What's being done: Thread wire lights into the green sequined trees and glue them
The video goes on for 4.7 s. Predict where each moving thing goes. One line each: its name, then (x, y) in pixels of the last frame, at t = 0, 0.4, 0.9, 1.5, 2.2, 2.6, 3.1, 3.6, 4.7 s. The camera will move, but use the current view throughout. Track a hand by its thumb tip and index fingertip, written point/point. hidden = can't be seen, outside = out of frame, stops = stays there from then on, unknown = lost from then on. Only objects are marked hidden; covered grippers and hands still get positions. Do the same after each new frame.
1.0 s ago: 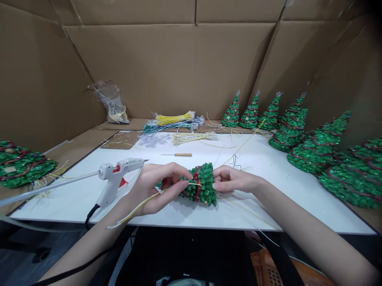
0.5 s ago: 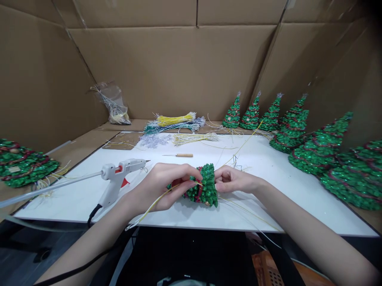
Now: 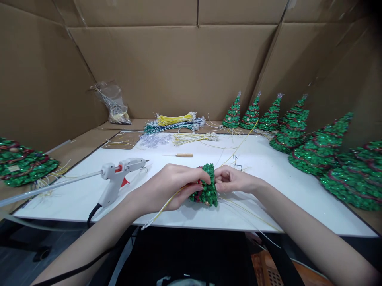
yellow wire light: (167, 203) (170, 192) (172, 184) (184, 184) (190, 182) (188, 180) (188, 181) (189, 180) (193, 181)
left hand: (201, 187)/(209, 187) (195, 188)/(202, 185) (189, 184)/(199, 183) (202, 188)/(208, 187) (179, 184)/(187, 184) (171, 176)/(179, 179) (166, 171)/(174, 179) (175, 172)/(181, 177) (178, 173)/(187, 178)

